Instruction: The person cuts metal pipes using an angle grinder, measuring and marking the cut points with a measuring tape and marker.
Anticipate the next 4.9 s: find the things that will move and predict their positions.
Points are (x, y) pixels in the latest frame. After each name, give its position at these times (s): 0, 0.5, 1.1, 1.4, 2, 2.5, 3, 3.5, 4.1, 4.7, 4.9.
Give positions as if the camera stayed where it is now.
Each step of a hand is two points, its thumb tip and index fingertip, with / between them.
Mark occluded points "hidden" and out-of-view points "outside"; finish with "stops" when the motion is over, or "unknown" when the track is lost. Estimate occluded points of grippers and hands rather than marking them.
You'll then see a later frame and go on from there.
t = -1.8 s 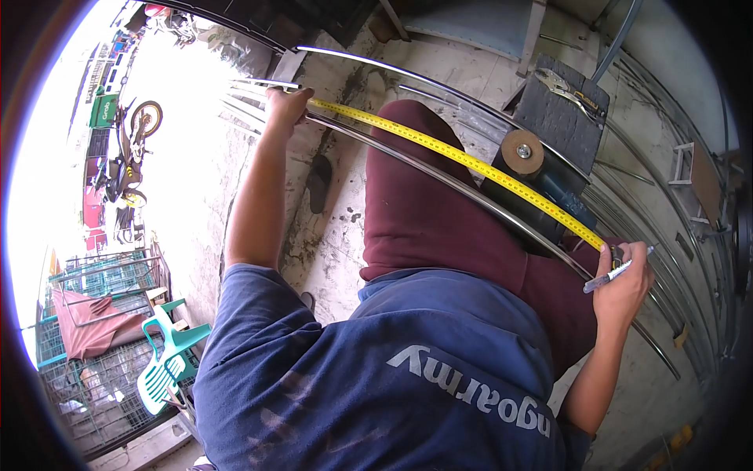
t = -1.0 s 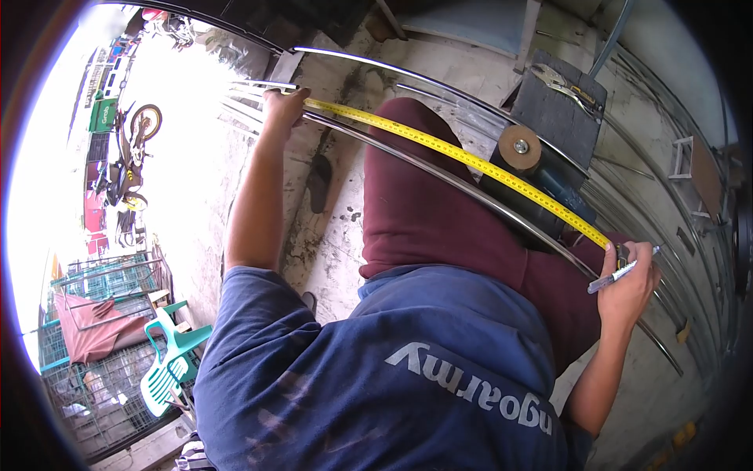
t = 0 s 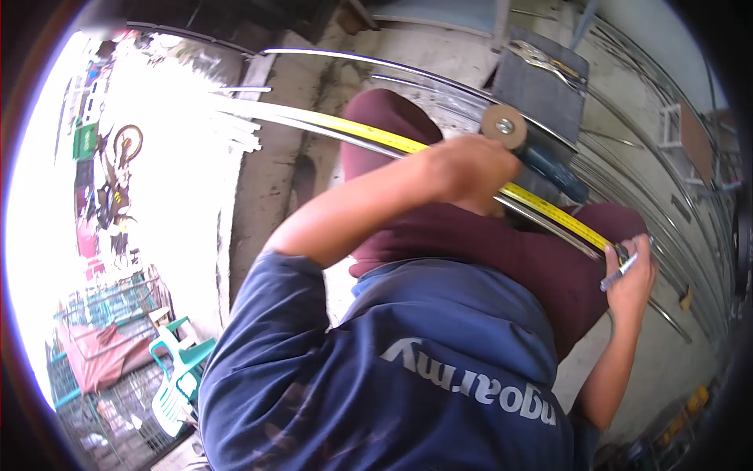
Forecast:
yellow tape measure: (524, 195) (443, 156) (517, 186) (515, 186) (505, 178) (512, 182) (501, 178) (468, 163) (457, 157) stops
white marker pen: (622, 268) (620, 269) (618, 266) (620, 267) (621, 267) (619, 270) (604, 273) (509, 221) (488, 212) stops
long steel pipe: (524, 213) (431, 165) (507, 195) (504, 194) (499, 189) (501, 188) (491, 183) (464, 170) (451, 163) stops
left hand: (493, 212)/(499, 181) (532, 228)/(539, 203) (406, 156)/(410, 133) (401, 156)/(404, 132) (412, 153)/(413, 134) (420, 141)/(418, 135) stops
right hand: (612, 249)/(629, 248) (612, 246)/(629, 246) (612, 247)/(629, 246) (614, 247)/(631, 247) (614, 244)/(630, 247) (614, 245)/(630, 249) (592, 246)/(615, 246) (480, 196)/(489, 186) (463, 182)/(474, 180) stops

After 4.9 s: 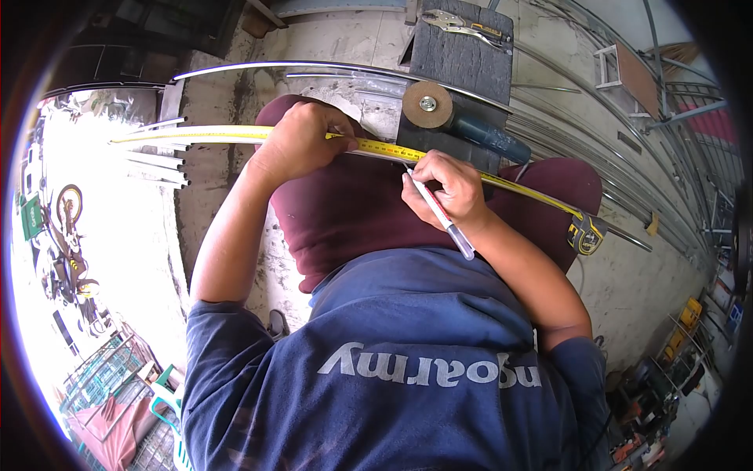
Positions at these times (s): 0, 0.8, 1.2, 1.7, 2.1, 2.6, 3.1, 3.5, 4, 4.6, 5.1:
yellow tape measure: (392, 151) (403, 154) (410, 155) (406, 154) (416, 156) (441, 164) (434, 163) (430, 161) (427, 160) (425, 164) (534, 160)
white marker pen: (439, 211) (468, 222) (505, 233) (487, 231) (527, 235) (535, 245) (494, 232) (481, 229) (475, 227) (577, 255) (539, 190)
long steel pipe: (388, 160) (399, 163) (404, 165) (402, 165) (408, 166) (426, 171) (419, 170) (417, 169) (415, 169) (397, 168) (409, 169)
left hand: (352, 145)/(348, 137) (348, 143)/(346, 136) (348, 145)/(346, 138) (349, 143)/(347, 137) (353, 144)/(348, 138) (354, 146)/(347, 139) (358, 147)/(351, 141) (354, 148)/(348, 142) (353, 147)/(348, 141) (346, 146)/(343, 141) (510, 151)/(530, 124)
right hand: (406, 178)/(422, 177) (438, 188)/(455, 188) (475, 197)/(493, 200) (457, 194)/(471, 195) (500, 196)/(515, 201) (513, 208)/(527, 216) (462, 198)/(480, 200) (454, 193)/(473, 197) (451, 192)/(469, 195) (563, 237)/(595, 235) (514, 173)/(563, 152)

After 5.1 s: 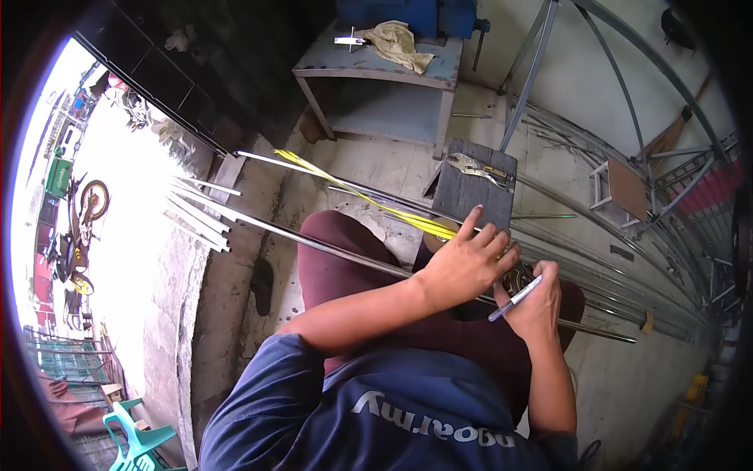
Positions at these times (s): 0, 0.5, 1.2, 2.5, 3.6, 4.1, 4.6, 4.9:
yellow tape measure: (513, 276) (546, 276) (495, 106) (432, 63) stops
white marker pen: (518, 298) (540, 292) (487, 125) (437, 160) (512, 243) (484, 314) (467, 283) (506, 180)
left hand: (496, 270)/(510, 250) (442, 264)/(442, 216) (430, 201)/(417, 184) (416, 176)/(414, 166) (473, 246)/(474, 235) (453, 317)/(451, 310) (451, 291)/(458, 263) (364, 233)/(357, 196)
right hand: (500, 287)/(536, 268) (515, 291)/(567, 270) (485, 90)/(492, 102) (421, 160)/(435, 135) (499, 253)/(521, 243) (466, 318)/(477, 311) (481, 290)/(482, 287) (518, 187)/(518, 186)

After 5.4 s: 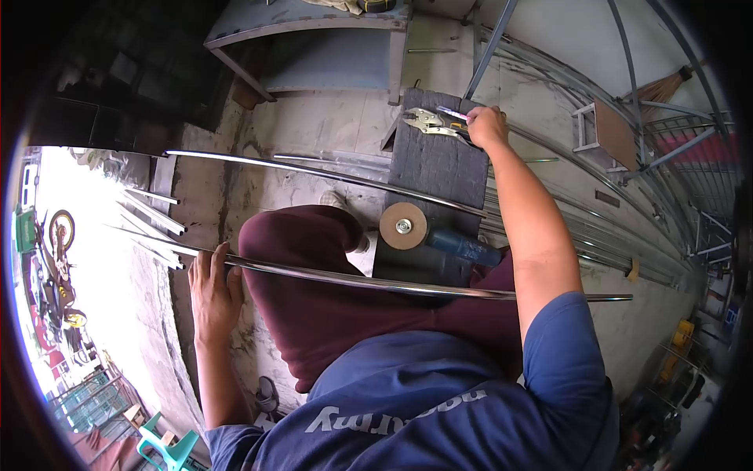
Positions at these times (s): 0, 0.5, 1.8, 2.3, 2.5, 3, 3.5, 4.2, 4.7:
long steel pipe: (382, 284) (397, 275) (389, 158) (381, 166) (380, 165) (403, 169) (419, 167) (430, 166) (412, 163)
shorter steel pipe: (329, 174) (329, 174) (329, 174) (329, 174) (329, 174) (329, 174) (373, 162) (396, 170) (362, 165)
blue angle grinder: (441, 238) (441, 238) (441, 238) (441, 238) (441, 238) (441, 238) (441, 238) (506, 227) (579, 253)
left hand: (236, 267)/(225, 246) (238, 269)/(231, 251) (343, 170)/(317, 155) (312, 185)/(306, 152) (306, 183)/(302, 153) (294, 166)/(297, 148) (290, 154)/(293, 141) (386, 156)/(394, 121) (482, 197)/(475, 168)
right hand: (469, 120)/(470, 114) (517, 283)/(514, 277) (580, 225)/(571, 220) (555, 206)/(539, 198) (551, 203)/(536, 196) (543, 200)/(537, 199) (541, 188)/(529, 188) (484, 236)/(490, 207) (593, 247)/(576, 222)

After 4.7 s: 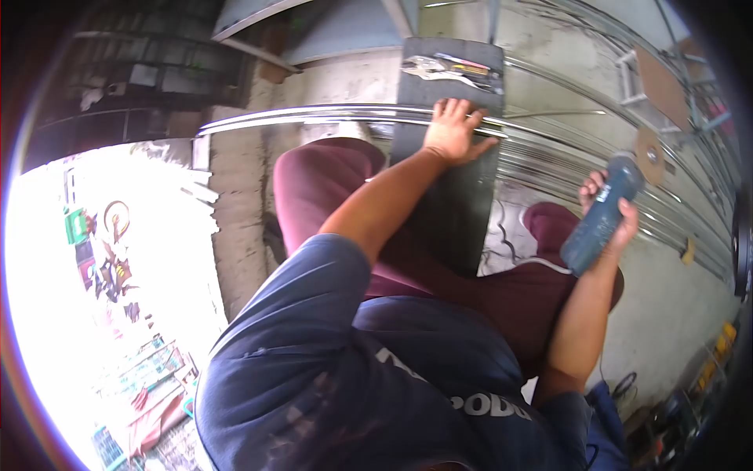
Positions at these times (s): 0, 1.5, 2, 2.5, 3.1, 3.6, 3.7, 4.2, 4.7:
long steel pipe: (412, 111) (415, 107) (427, 106) stops
shorter steel pipe: (359, 118) (368, 112) (389, 109) stops
blue angle grinder: (608, 208) (576, 211) (537, 192) (538, 193) (531, 196) stops
left hand: (494, 142)/(484, 111) (483, 129)/(482, 109) (491, 130)/(483, 109) stops
right hand: (625, 202)/(605, 170) (591, 189)/(570, 184) (559, 159)/(542, 163) (540, 157)/(541, 164) (530, 158)/(533, 165) stops

